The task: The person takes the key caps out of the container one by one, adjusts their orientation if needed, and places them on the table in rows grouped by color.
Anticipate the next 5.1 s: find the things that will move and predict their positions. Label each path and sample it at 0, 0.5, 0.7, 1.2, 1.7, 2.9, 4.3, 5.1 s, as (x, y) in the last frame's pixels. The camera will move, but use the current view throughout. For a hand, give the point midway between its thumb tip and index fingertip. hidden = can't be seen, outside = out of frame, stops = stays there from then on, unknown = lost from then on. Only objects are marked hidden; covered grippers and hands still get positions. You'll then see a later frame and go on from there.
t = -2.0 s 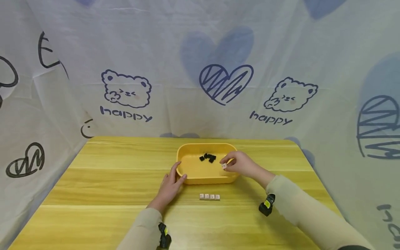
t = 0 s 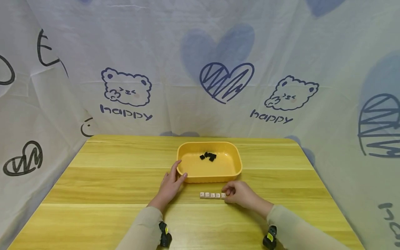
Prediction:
right hand: (221, 193) (221, 192) (221, 192) (221, 193) (221, 193) (218, 165) (210, 165) (215, 161)

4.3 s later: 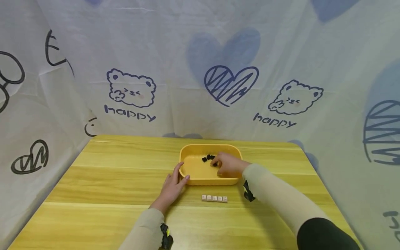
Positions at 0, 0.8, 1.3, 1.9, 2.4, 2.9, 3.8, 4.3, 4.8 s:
black key cap: (215, 164) (221, 163) (221, 168) (220, 184) (215, 198) (208, 205) (204, 205) stops
right hand: (212, 167) (217, 163) (217, 166) (216, 182) (213, 195) (206, 202) (202, 202) (203, 199) (211, 175)

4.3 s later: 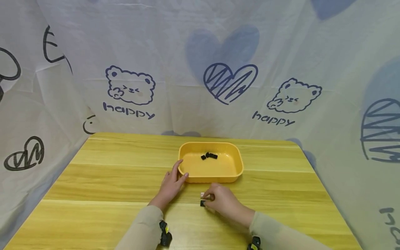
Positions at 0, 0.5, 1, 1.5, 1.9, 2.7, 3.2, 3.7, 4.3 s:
black key cap: (203, 157) (203, 157) (203, 157) (204, 158) (204, 159) (215, 165) (219, 168) (220, 170) (215, 191)
right hand: (202, 196) (210, 172) (208, 160) (203, 159) (202, 162) (213, 166) (217, 168) (217, 169) (214, 189)

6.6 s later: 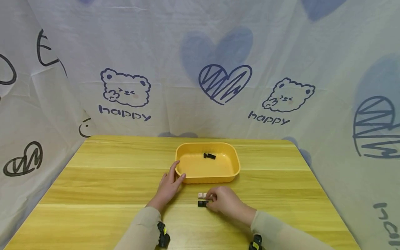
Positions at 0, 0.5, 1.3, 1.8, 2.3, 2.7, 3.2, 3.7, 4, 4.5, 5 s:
black key cap: (214, 157) (214, 157) (214, 157) (213, 158) (213, 159) (215, 164) (216, 167) (219, 162) (220, 167) (217, 179) (214, 190)
right hand: (205, 198) (207, 178) (208, 158) (208, 160) (209, 161) (212, 166) (214, 167) (215, 162) (216, 167) (214, 178) (213, 189)

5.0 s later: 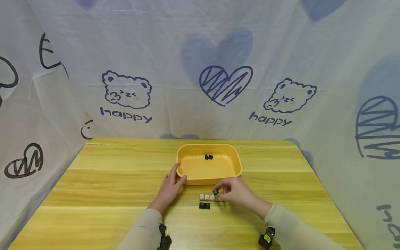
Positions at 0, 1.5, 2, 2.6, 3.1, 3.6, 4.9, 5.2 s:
black key cap: (216, 192) (213, 205) stops
black key cap: (211, 157) (211, 157) (211, 157) (211, 157) (211, 157) (211, 157) (219, 166) (222, 164)
right hand: (214, 190) (211, 203) (210, 201) (209, 174) (208, 161) (208, 159) (216, 167) (217, 163)

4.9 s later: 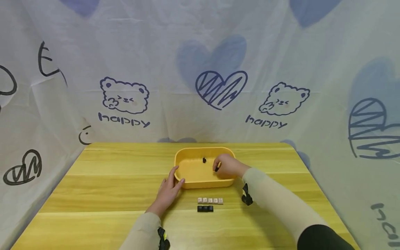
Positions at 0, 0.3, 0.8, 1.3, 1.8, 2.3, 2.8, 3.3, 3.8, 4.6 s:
black key cap: (217, 169) (219, 167) (223, 173) (222, 187) (220, 200) (218, 207) stops
right hand: (214, 170) (214, 166) (218, 172) (219, 185) (216, 197) (215, 205) (215, 205) (214, 205) (211, 188) (204, 164)

